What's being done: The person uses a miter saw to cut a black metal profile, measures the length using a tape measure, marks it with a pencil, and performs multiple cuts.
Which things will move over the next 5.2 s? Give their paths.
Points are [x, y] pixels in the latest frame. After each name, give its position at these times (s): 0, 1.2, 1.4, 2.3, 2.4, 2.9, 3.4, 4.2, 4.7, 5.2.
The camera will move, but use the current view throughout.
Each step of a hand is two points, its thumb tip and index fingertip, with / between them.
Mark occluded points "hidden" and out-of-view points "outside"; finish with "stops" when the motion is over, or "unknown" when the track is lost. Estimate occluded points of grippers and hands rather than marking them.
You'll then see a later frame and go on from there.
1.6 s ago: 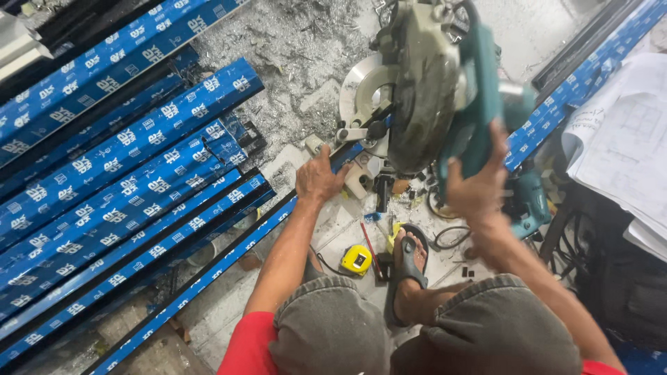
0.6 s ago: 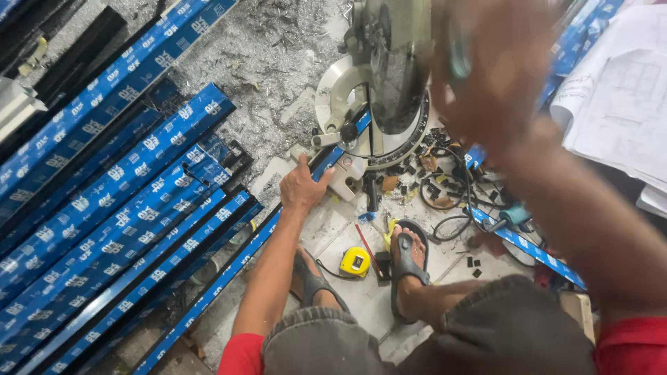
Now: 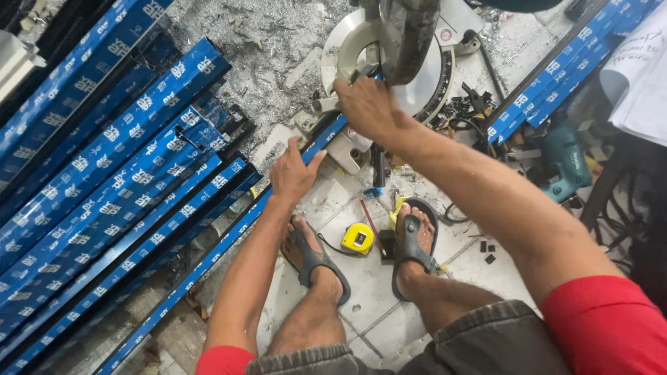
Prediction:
long black metal profile with blue film: [255, 210] [255, 235] [236, 254] [298, 198] [303, 185] [270, 209] [271, 216] [332, 161] [301, 188] [260, 214]
red pencil: [371, 224] [371, 224] [371, 224] [371, 224] [371, 224] [371, 224] [371, 224] [371, 224] [371, 224] [373, 204]
left hand: [323, 154]/[298, 141] [321, 199]/[307, 184] [303, 198]/[293, 196] [294, 214]/[283, 206] [269, 232]/[258, 222] [262, 235]/[251, 229] [264, 235]/[253, 227] [303, 207]/[280, 195] [285, 216]/[267, 206] [362, 263]/[357, 229]
right hand: [345, 101]/[347, 98] [330, 182]/[329, 156] [328, 181]/[328, 157] [401, 114]/[391, 113] [470, 57]/[469, 71] [384, 98]/[397, 100] [400, 111]/[391, 87] [389, 139]/[400, 107] [383, 199]/[381, 190] [365, 219]/[364, 203]

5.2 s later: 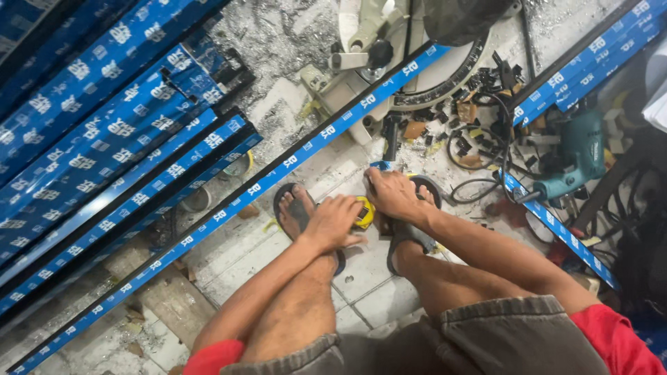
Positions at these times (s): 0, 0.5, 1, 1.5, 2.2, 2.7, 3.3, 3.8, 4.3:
yellow tape measure: [362, 213] [353, 208] [352, 188] [351, 202] [308, 232] [280, 248] [271, 248] [290, 239] [290, 235]
red pencil: [380, 179] [389, 156] [381, 171] [382, 171] [410, 151] [481, 105] [591, 34] [571, 27] [580, 9]
left hand: [362, 239]/[361, 205] [359, 225]/[349, 192] [345, 190]/[356, 161] [361, 227]/[346, 157] [320, 198]/[318, 205] [286, 217]/[285, 222] [279, 219]/[281, 232] [306, 205]/[278, 184] [306, 201]/[268, 169]
right hand: [368, 193]/[368, 176] [375, 167]/[371, 159] [360, 194]/[356, 173] [367, 204]/[360, 179] [390, 152]/[392, 158] [468, 108]/[452, 111] [564, 31]/[552, 38] [548, 22]/[537, 24] [550, 9]/[552, 6]

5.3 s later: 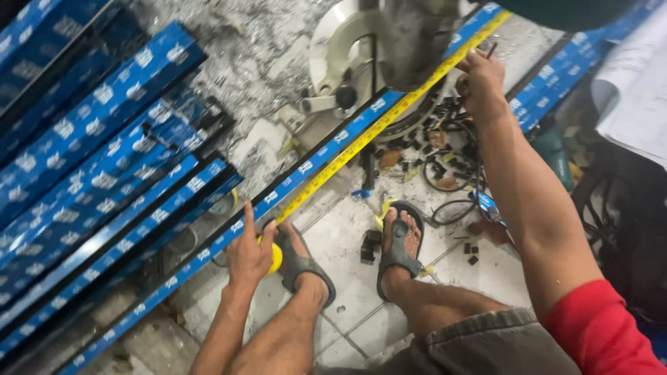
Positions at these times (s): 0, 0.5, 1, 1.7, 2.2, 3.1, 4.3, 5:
yellow tape measure: [271, 257] [268, 251] [271, 249] [272, 249] [271, 250] [272, 253] [275, 270] [337, 241]
red pencil: [490, 51] [422, 102] [337, 166] [324, 170] [323, 171] [321, 172] hidden [535, 128]
left hand: [271, 226]/[247, 204] [267, 220]/[251, 202] [267, 217]/[254, 201] [267, 217]/[252, 201] [266, 218]/[252, 202] [266, 219]/[253, 202] [286, 237]/[289, 234] [346, 209]/[342, 221]
right hand: [470, 51]/[470, 55] [420, 110]/[410, 96] [303, 183]/[304, 186] [299, 185]/[296, 184] [298, 185]/[297, 185] [296, 187]/[294, 186] [423, 133]/[411, 133] [492, 99]/[492, 99]

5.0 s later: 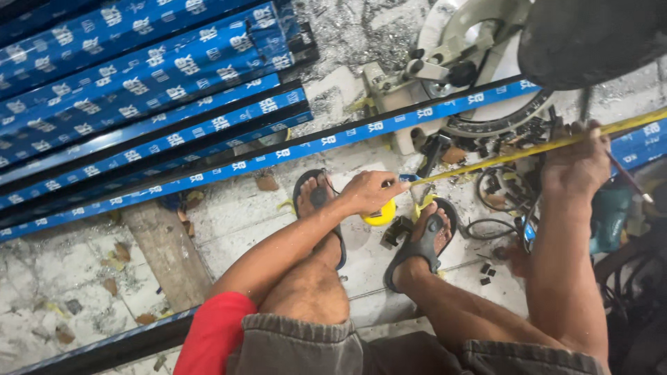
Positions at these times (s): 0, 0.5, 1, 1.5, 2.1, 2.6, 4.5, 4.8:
long black metal profile with blue film: [276, 155] [276, 155] [276, 155] [291, 150] [292, 156] [285, 162] [275, 162] [256, 163]
miter saw with teal handle: [578, 44] [578, 44] [578, 44] [578, 44] [578, 44] [578, 44] [638, 30] [595, 47]
red pencil: [625, 175] [539, 199] [417, 221] [401, 240] [400, 228] [402, 213] stops
left hand: [408, 183]/[395, 195] [406, 187]/[392, 199] [394, 187]/[382, 183] [334, 143]/[322, 128] [327, 132]/[309, 146] [307, 166]/[287, 152] [417, 106]/[390, 82] [415, 108]/[390, 90]
right hand: [594, 130]/[594, 130] [478, 165]/[475, 171] [378, 221]/[381, 196] [391, 219]/[383, 203] [397, 221]/[388, 200] [397, 221]/[390, 200] outside [590, 142]/outside

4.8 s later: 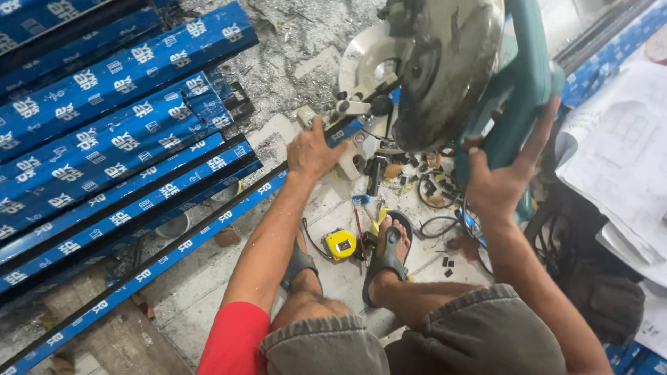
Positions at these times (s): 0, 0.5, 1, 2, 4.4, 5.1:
long black metal profile with blue film: [214, 224] [204, 226] [202, 227] [265, 193] [224, 218] [194, 234]
miter saw with teal handle: [464, 78] [463, 78] [461, 78] hidden [479, 52] [457, 73]
right hand: [483, 146]/[560, 99] [477, 145]/[547, 107] [475, 148]/[542, 109] unknown

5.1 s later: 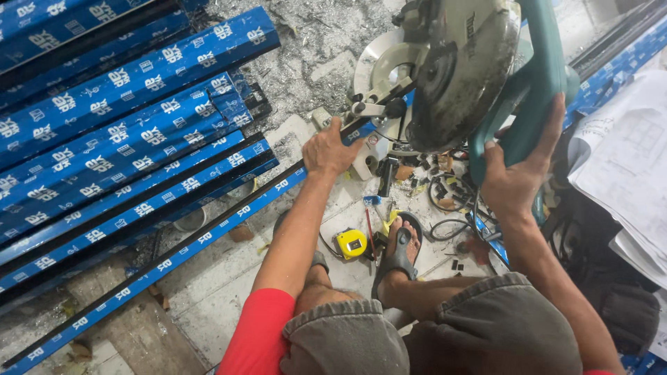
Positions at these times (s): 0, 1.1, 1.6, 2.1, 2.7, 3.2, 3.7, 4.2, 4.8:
long black metal profile with blue film: [214, 229] [279, 188] [287, 188] [286, 188] [278, 192] [261, 202] [253, 209] stops
miter saw with teal handle: [474, 78] [494, 76] [501, 79] [499, 81] [488, 82] [476, 82] [467, 86] [466, 87] [457, 91]
right hand: [495, 144]/[562, 97] [485, 151]/[546, 106] [489, 153]/[550, 107] [486, 156]/[545, 111] [478, 155]/[534, 118] [466, 161]/[512, 131] [458, 164]/[502, 141] [457, 165]/[501, 142] [444, 168]/[483, 151]

